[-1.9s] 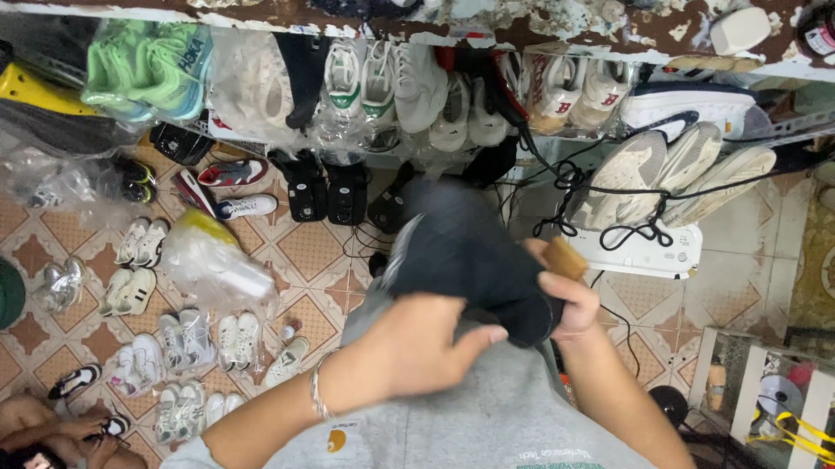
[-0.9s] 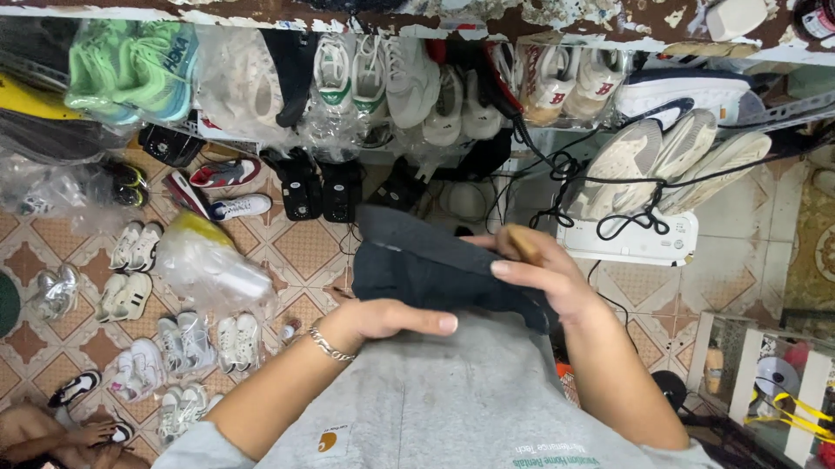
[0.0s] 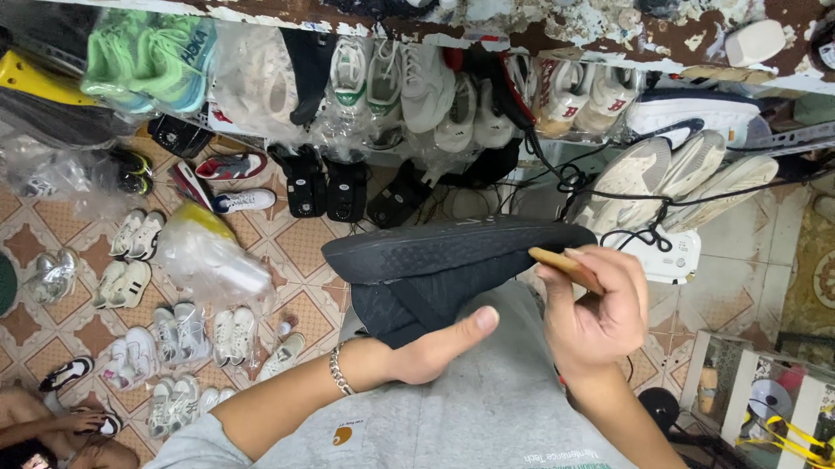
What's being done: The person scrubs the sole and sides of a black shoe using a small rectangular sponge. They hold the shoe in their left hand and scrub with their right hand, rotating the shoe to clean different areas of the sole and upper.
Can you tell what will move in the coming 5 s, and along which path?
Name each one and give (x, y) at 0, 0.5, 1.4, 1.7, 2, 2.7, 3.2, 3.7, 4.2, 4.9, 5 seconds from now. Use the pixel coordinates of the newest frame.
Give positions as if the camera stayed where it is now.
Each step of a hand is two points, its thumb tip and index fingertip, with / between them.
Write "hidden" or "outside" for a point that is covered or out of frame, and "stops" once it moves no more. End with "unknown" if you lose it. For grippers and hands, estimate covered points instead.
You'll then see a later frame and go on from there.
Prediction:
small tan rectangular sponge: (566, 267) (565, 265) (614, 270) (574, 290) (580, 290) (573, 279) (578, 273) (581, 264) (576, 276) (578, 267) (567, 277)
left hand: (490, 309)/(515, 283) (505, 321)/(508, 289) (467, 344)/(490, 322) (470, 309)/(507, 301) (491, 329)/(525, 334) (506, 318)/(515, 262) (498, 311)/(505, 261) (488, 301)/(512, 269) (525, 284)/(523, 256) (513, 282)/(515, 258) (512, 284)/(517, 259)
right hand: (546, 261)/(574, 258) (566, 262)/(563, 252) (592, 265)/(608, 254) (540, 278)/(567, 262) (546, 272)/(563, 259) (538, 262)/(543, 255) (543, 268)/(539, 257) (552, 246)/(553, 240) (548, 257)/(548, 246) (543, 254)/(545, 245) (538, 260)/(543, 249)

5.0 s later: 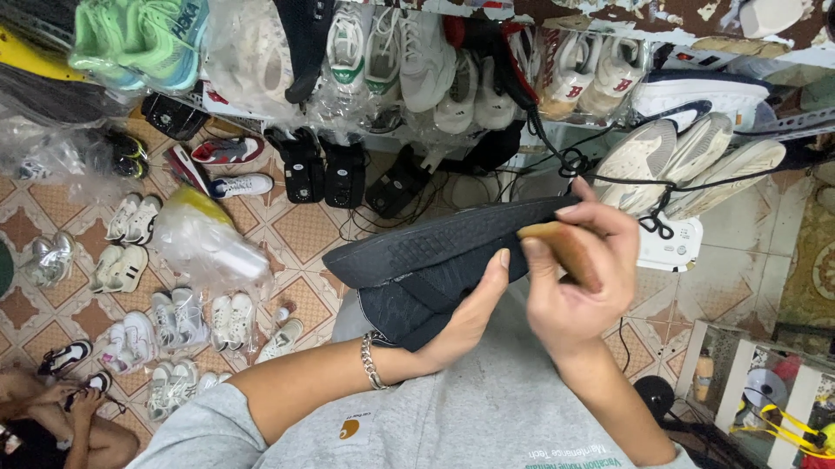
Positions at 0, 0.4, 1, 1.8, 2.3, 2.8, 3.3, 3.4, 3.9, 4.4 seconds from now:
small tan rectangular sponge: (566, 251) (568, 245) (581, 242) (575, 237) (569, 243) (555, 254) (559, 251) (557, 246) (559, 246) (548, 251)
left hand: (509, 261)/(515, 237) (507, 260)/(511, 231) (510, 263)/(514, 237) (501, 266)/(504, 227) (500, 279)/(503, 229) (496, 277)/(503, 235) stops
right hand: (536, 234)/(542, 224) (536, 230)/(540, 222) (541, 230)/(548, 224) (537, 224)/(548, 221) (530, 225)/(539, 229) (519, 231)/(530, 234) (521, 225)/(533, 227) (521, 223)/(533, 227) (524, 225)/(533, 227) (513, 226)/(524, 229)

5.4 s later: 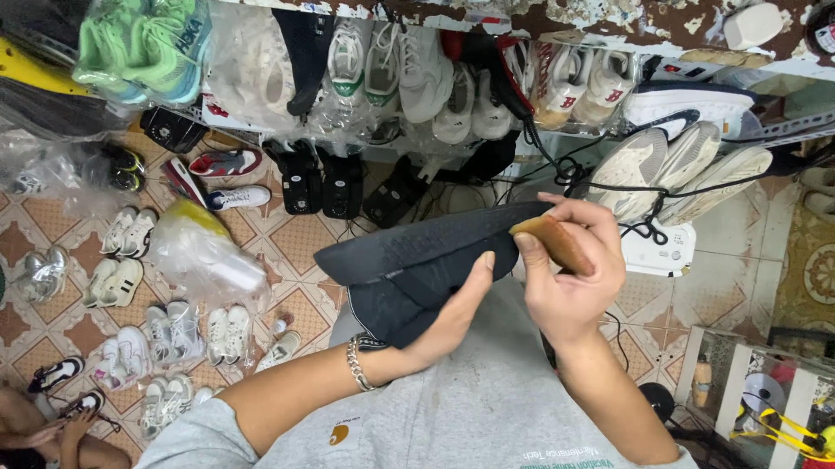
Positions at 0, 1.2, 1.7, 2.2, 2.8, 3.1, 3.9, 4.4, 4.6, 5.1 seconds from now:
black shoe: (425, 262) (357, 278) (352, 273) (365, 279) (417, 222) (449, 210) (462, 201) stops
small tan rectangular sponge: (556, 244) (445, 277) (550, 313) (527, 302) (534, 286) (538, 278) (543, 249) (526, 240) (533, 241) (550, 246)
left hand: (496, 289)/(507, 253) (423, 287)/(436, 243) (369, 289)/(398, 273) (384, 302)/(405, 288) (445, 284)/(403, 271) (471, 265)/(441, 269) (488, 253)/(469, 263) (486, 253)/(459, 266) (490, 253)/(461, 268) (494, 255)/(458, 274)
right hand: (513, 229)/(525, 235) (413, 252)/(428, 255) (529, 287)/(550, 278) (504, 293)/(495, 300) (474, 297)/(482, 270) (499, 274)/(505, 264) (516, 249)/(519, 258) (515, 254)/(517, 263) (526, 255)/(524, 264) (542, 258)/(532, 257)

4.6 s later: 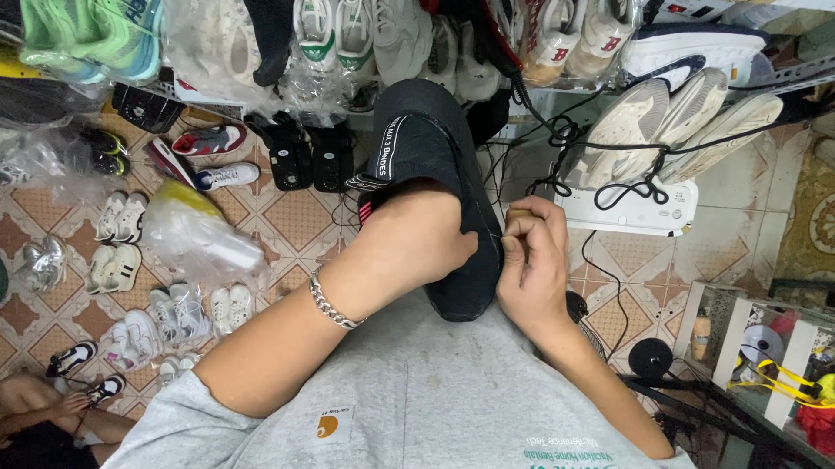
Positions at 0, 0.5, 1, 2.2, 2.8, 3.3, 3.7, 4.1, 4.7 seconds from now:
black shoe: (440, 180) (442, 180) (438, 181) (436, 192) (434, 244) (419, 230) (418, 232) (427, 244) (418, 242)
small tan rectangular sponge: (517, 215) (534, 219) (539, 243) (541, 227) (538, 215) (641, 207) (576, 244) (559, 261) (559, 247)
left hand: (471, 229)/(441, 247) (475, 232)/(437, 254) (474, 230)/(443, 252) (473, 258)/(429, 223) (450, 286)/(435, 306) (479, 239)/(485, 219) (492, 221)/(495, 203) (507, 242)/(511, 212) (488, 256)/(503, 222)
right hand: (509, 230)/(508, 239) (525, 233)/(515, 232) (496, 230)/(499, 234) (560, 234)/(529, 254) (521, 258)/(510, 239) (632, 233)/(648, 188) (560, 240)/(577, 229) (528, 232)/(554, 232) (528, 215)/(541, 219)

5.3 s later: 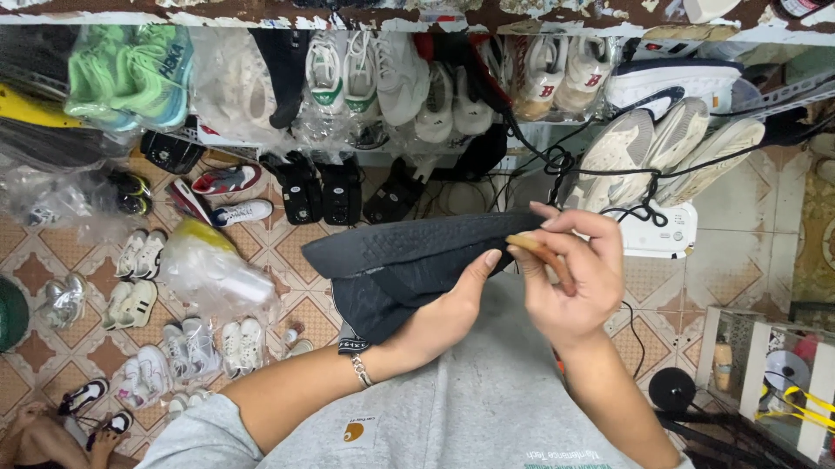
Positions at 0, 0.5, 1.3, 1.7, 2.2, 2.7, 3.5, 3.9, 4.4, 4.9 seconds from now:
small tan rectangular sponge: (543, 258) (533, 261) (543, 257) (550, 257) (532, 259) (545, 258) (525, 260) (526, 255) (542, 253) (523, 257)
left hand: (503, 274)/(505, 247) (507, 232)/(497, 243) (508, 242)/(481, 277) (502, 256)/(480, 276) (506, 246)/(487, 263) (498, 256)/(473, 278) (499, 251)/(475, 281) (491, 260)/(471, 281) (491, 252)/(475, 262) (482, 266)/(470, 261)
right hand: (513, 233)/(524, 237) (504, 235)/(520, 236) (508, 234)/(521, 238) (514, 236)/(528, 239) (501, 236)/(514, 239) (513, 238)/(524, 241) (499, 236)/(510, 241) (493, 236)/(509, 238) (507, 233)/(519, 236) (492, 236)/(504, 239)

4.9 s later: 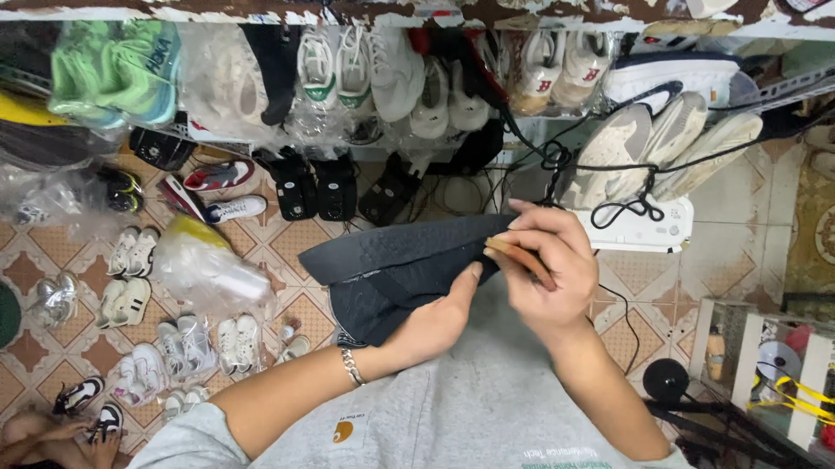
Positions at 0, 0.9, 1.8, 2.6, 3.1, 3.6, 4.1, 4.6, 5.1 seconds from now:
black shoe: (404, 267) (408, 262) (406, 263) (406, 264) (392, 274) (370, 287) (361, 290) (366, 288) (373, 286)
small tan rectangular sponge: (522, 259) (538, 249) (526, 255) (535, 255) (498, 276) (475, 294) (462, 293) (471, 294) (473, 298)
left hand: (480, 267)/(467, 261) (482, 270)/(466, 258) (489, 262)/(473, 257) (477, 272)/(470, 270) (471, 269)/(477, 251) (447, 289)/(455, 264) (434, 297)/(442, 267) (437, 290)/(442, 260) (451, 289)/(451, 255)
right hand: (490, 238)/(502, 241) (498, 233)/(511, 231) (494, 231)/(505, 233) (501, 240)/(514, 238) (475, 248)/(480, 253) (456, 266)/(463, 268) (436, 268)/(446, 271) (443, 271)/(453, 273) (445, 270)/(453, 272)

